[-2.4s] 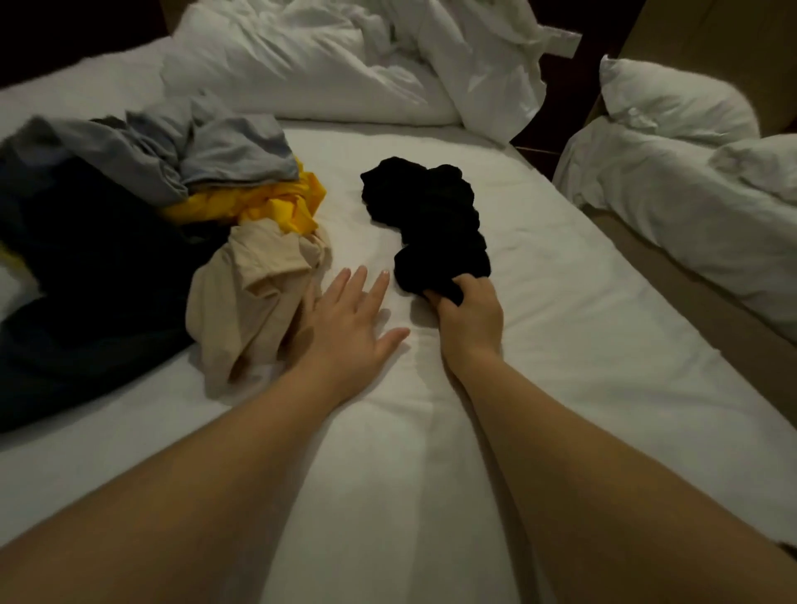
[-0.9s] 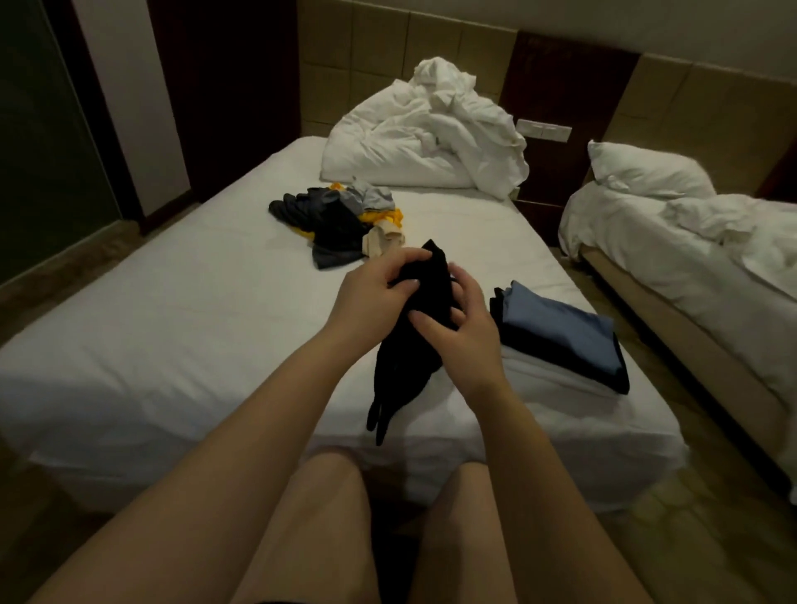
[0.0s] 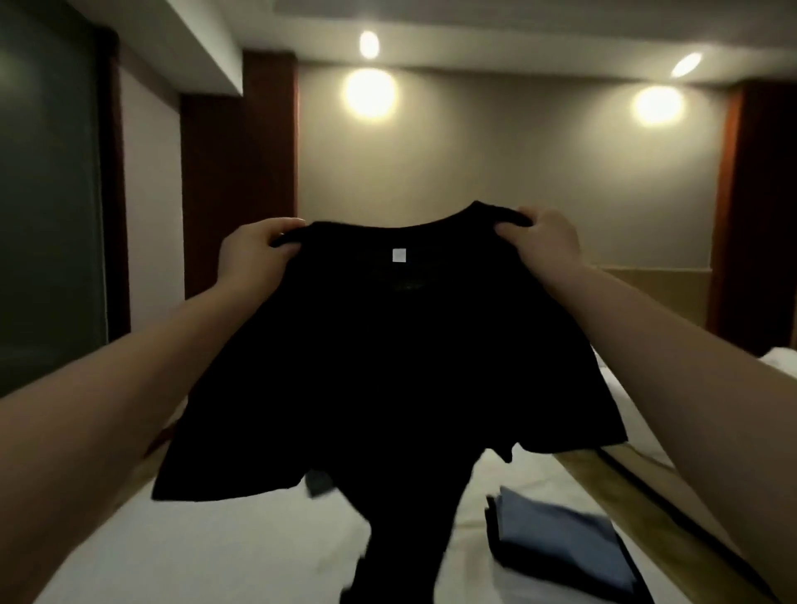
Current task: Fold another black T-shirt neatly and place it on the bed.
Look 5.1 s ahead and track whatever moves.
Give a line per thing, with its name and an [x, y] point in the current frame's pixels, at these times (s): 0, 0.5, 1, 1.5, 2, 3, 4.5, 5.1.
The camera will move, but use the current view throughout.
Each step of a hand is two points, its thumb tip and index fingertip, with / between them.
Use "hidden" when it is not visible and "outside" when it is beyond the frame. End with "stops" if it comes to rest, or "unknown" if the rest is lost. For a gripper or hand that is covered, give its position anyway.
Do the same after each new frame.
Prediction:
black T-shirt: [398, 380] [417, 415] [383, 426] [408, 503] [425, 531] [418, 488] outside outside
left hand: [298, 238]/[307, 218] [284, 210]/[286, 215] [300, 214]/[304, 227] [307, 279]/[319, 282] [304, 288]/[310, 297] [325, 272]/[331, 289] [455, 507]/[470, 461] [465, 547]/[479, 489]
right hand: [491, 223]/[490, 224] [523, 187]/[521, 185] [511, 211]/[499, 214] [529, 267]/[519, 297] [533, 310]/[530, 327] [525, 253]/[523, 280] [455, 461]/[442, 492] [445, 472]/[479, 396]

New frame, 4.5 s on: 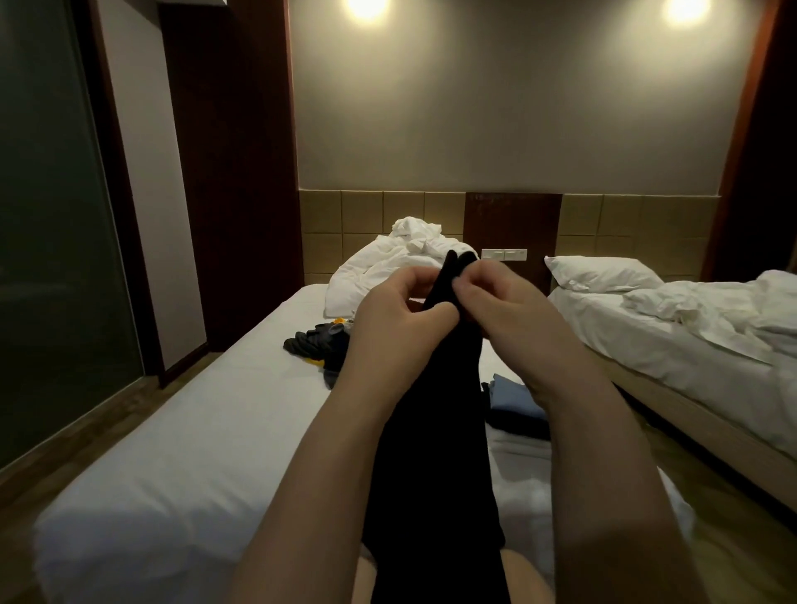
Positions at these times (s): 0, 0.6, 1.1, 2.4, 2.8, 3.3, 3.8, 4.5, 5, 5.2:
black T-shirt: [436, 455] [420, 446] [413, 438] [502, 321] [507, 308] [463, 289] [429, 289] [410, 222] [428, 440] [427, 441]
left hand: [452, 303]/[464, 271] [458, 302]/[468, 265] [418, 273]/[439, 270] [456, 255]/[454, 276] [419, 194]/[421, 206] [392, 168]/[396, 179] [392, 232]/[392, 236] [377, 205]/[375, 202] [385, 460]/[388, 456] [379, 462]/[391, 463]
right hand: [452, 275]/[443, 294] [445, 277]/[471, 220] [431, 261]/[436, 270] [546, 147]/[543, 146] [535, 128]/[540, 129] [529, 144]/[506, 143] [460, 213]/[458, 203] [461, 184]/[465, 177] [504, 439]/[517, 435] [506, 445]/[513, 445]

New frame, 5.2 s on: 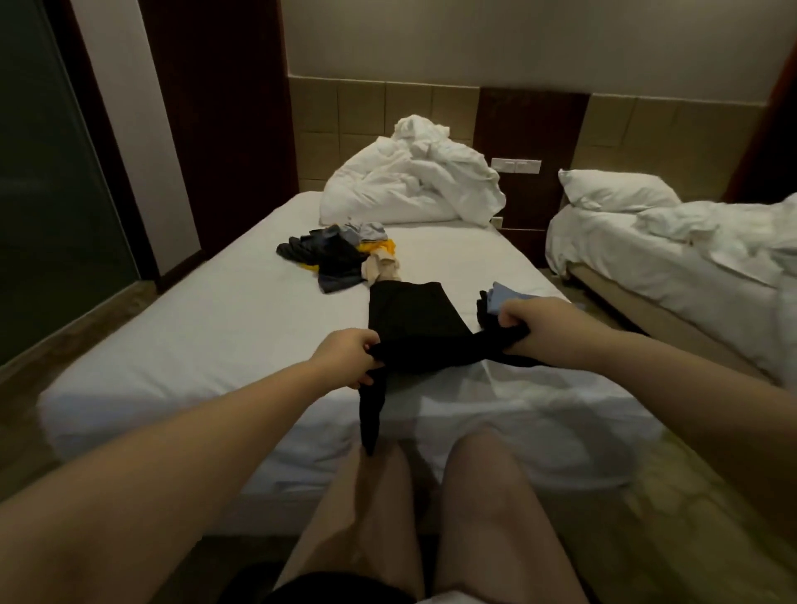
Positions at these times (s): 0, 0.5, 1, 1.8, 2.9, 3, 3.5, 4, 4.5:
black T-shirt: [421, 334] [411, 326] [422, 320] [431, 170] [405, 184] [400, 169] [415, 22] [423, 232] [425, 303]
left hand: [371, 354]/[382, 355] [358, 348]/[365, 346] [364, 327]/[371, 329] [339, 51]/[338, 52] [339, 62]/[340, 79] [342, 61]/[338, 80] outside [363, 194]/[365, 201] [345, 288]/[354, 298]
right hand: [504, 340]/[512, 338] [495, 321]/[489, 327] [498, 305]/[488, 302] outside [485, 60]/[481, 71] [471, 64]/[468, 74] outside [496, 167]/[495, 177] [477, 265]/[479, 276]

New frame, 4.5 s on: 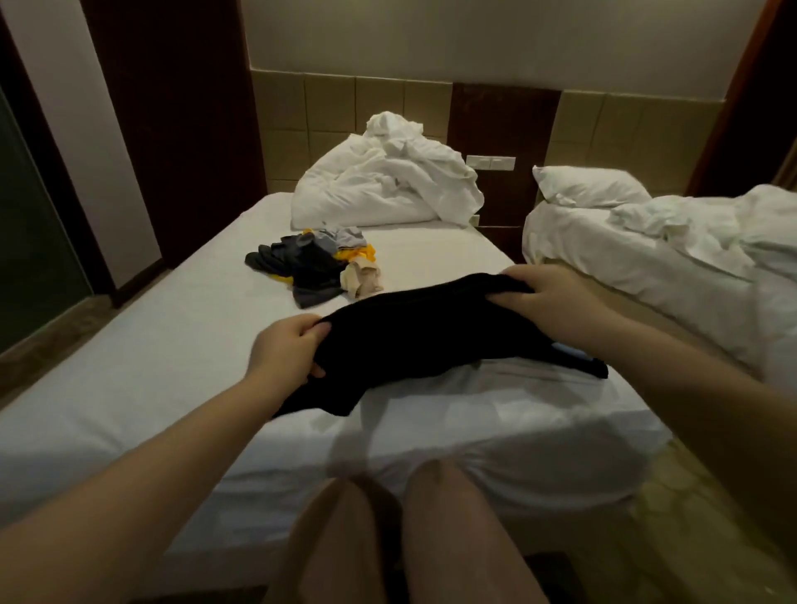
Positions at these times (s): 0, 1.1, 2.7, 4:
black T-shirt: [423, 334] [439, 425] [436, 453] [428, 446]
left hand: [327, 318]/[339, 330] [393, 433]/[400, 423] [393, 505]/[390, 504] [370, 539]/[380, 484]
right hand: [483, 289]/[485, 300] [504, 474]/[488, 469] [366, 419]/[364, 428] [432, 487]/[437, 442]

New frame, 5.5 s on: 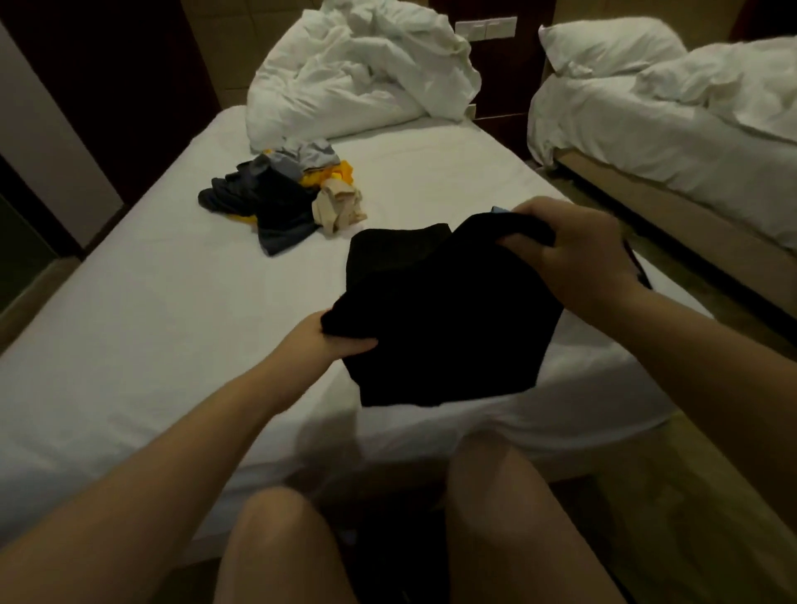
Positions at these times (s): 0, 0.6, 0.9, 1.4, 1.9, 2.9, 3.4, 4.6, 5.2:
black T-shirt: [448, 318] [415, 309] [418, 306] [422, 311] [422, 305] [411, 287] [411, 301] [406, 370] [403, 337]
left hand: [395, 348]/[376, 309] [355, 237]/[373, 237] [349, 233]/[376, 235] [362, 245]/[358, 244] [375, 266]/[344, 249] [379, 341]/[378, 339] [370, 358]/[366, 353] [336, 437]/[337, 448] [320, 351]/[320, 362]
right hand: [500, 228]/[501, 220] [408, 220]/[410, 219] [415, 220]/[420, 224] [416, 229]/[426, 223] [412, 243]/[415, 217] [473, 332]/[489, 317] [482, 348]/[496, 333] [512, 408]/[515, 406] [505, 333]/[514, 313]

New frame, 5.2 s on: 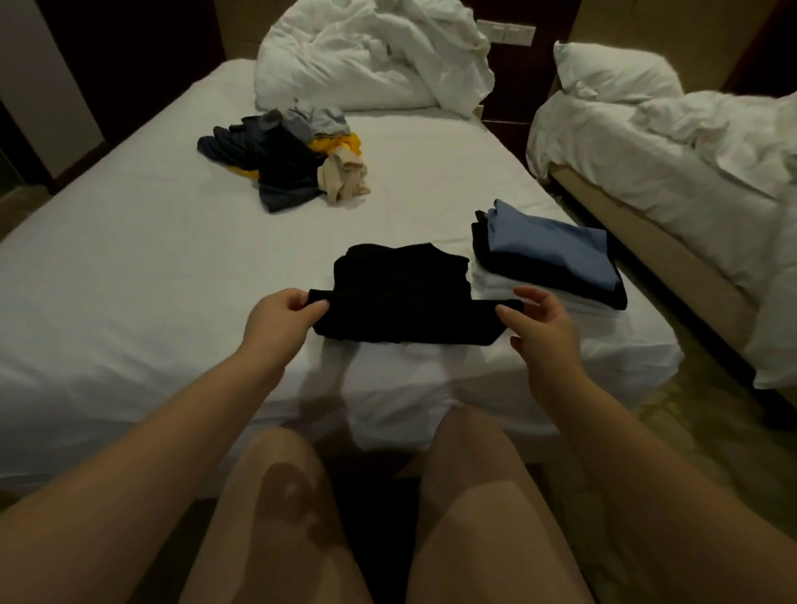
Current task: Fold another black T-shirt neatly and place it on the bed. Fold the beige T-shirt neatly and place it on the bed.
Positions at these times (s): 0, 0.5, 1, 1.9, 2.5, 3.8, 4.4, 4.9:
black T-shirt: [405, 299] [400, 272] [395, 282] [400, 287] [402, 284] [538, 253] [531, 225] [531, 225]
left hand: [323, 301]/[320, 312] [333, 207]/[335, 223] [342, 227]/[340, 242] [387, 266]/[382, 247] [377, 263]/[355, 237] [519, 227]/[499, 209] [464, 178]/[442, 159] [305, 178]/[282, 154]
right hand: [499, 307]/[509, 291] [471, 234]/[473, 223] [467, 238]/[464, 232] [410, 268]/[422, 248] [430, 269]/[457, 257] [581, 245]/[586, 234] [540, 164]/[544, 149] [388, 172]/[393, 157]

